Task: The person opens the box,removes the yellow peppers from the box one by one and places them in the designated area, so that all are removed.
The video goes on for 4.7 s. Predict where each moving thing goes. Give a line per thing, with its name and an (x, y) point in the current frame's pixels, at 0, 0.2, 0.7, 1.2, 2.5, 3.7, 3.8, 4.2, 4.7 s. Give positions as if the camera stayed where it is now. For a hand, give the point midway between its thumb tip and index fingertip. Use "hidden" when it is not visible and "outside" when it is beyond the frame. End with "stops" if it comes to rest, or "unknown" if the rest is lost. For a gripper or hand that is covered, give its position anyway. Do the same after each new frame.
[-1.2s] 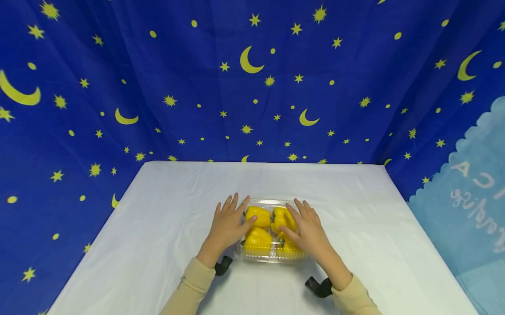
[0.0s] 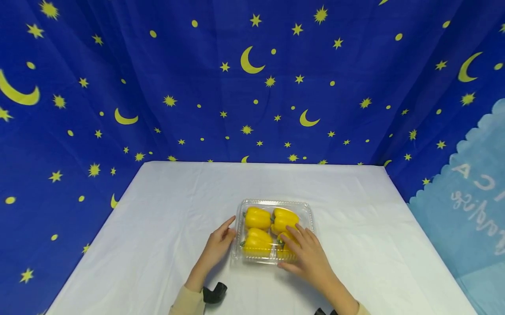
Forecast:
clear plastic clamshell box: (275, 231) (275, 231) (274, 231) (274, 231) (273, 229) (274, 226) (274, 223) (275, 217) (276, 210)
left hand: (233, 224) (232, 229) (234, 253) (233, 256) (233, 255) (237, 249) stops
right hand: (277, 252) (277, 251) (277, 251) (274, 252) (271, 243) (291, 193) (295, 188) (300, 174) (310, 163)

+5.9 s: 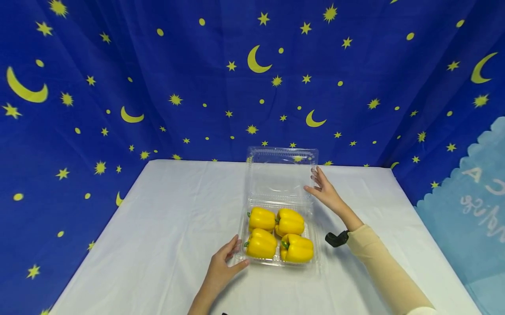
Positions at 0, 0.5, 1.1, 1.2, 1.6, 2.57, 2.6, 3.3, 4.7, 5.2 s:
right hand: (310, 176) (308, 183) (306, 188) (306, 189) (305, 191) (314, 185) (315, 185) (307, 189) (269, 208) (262, 215)

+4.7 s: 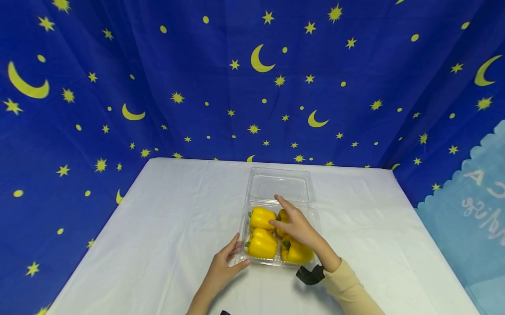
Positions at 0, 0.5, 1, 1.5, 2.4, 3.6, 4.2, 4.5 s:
yellow bell pepper: (264, 219) (264, 219) (264, 219) (264, 218) (263, 218) (267, 207) (280, 201) (288, 201)
right hand: (270, 208) (264, 215) (260, 218) (261, 216) (261, 218) (268, 205) (282, 200) (290, 200)

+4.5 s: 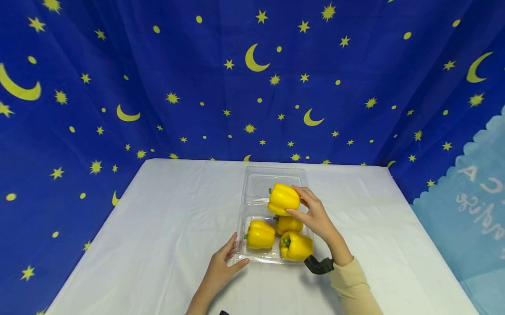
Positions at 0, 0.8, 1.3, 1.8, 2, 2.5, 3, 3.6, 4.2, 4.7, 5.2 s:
yellow bell pepper: (284, 199) (304, 194) (314, 192) (322, 192) (324, 192) (329, 192) (333, 192) (335, 194) (335, 198) (334, 199) (333, 202)
right hand: (287, 199) (307, 194) (317, 192) (326, 191) (328, 191) (333, 192) (336, 193) (339, 194) (337, 197) (336, 199) (335, 201)

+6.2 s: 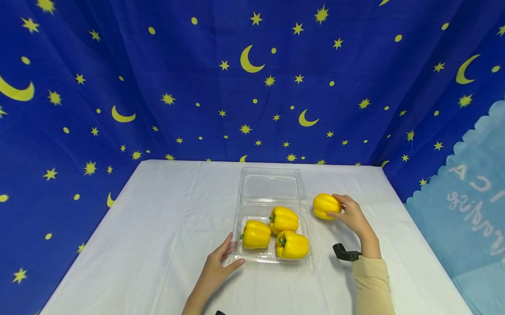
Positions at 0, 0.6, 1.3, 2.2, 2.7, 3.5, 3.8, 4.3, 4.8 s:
yellow bell pepper: (327, 207) (328, 208) (331, 210) (334, 214) stops
right hand: (329, 204) (330, 205) (334, 209) (337, 206) (326, 200) (306, 200) (298, 204) (284, 212) (283, 216)

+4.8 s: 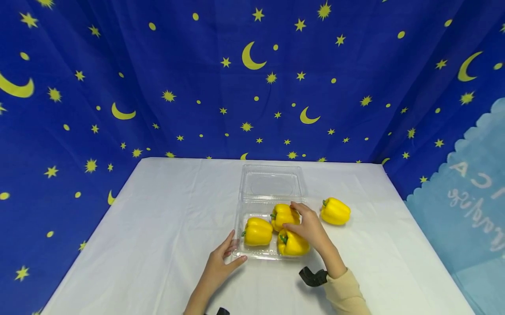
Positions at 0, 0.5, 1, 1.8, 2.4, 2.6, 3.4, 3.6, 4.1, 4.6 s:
yellow bell pepper: (286, 217) (285, 217) (285, 218) (285, 216) (283, 214) (282, 210) (290, 203) (292, 202) (300, 200) (310, 198)
right hand: (285, 214) (285, 214) (285, 214) (283, 216) (281, 213) (282, 209) (288, 202) (290, 200) (299, 199) (309, 196)

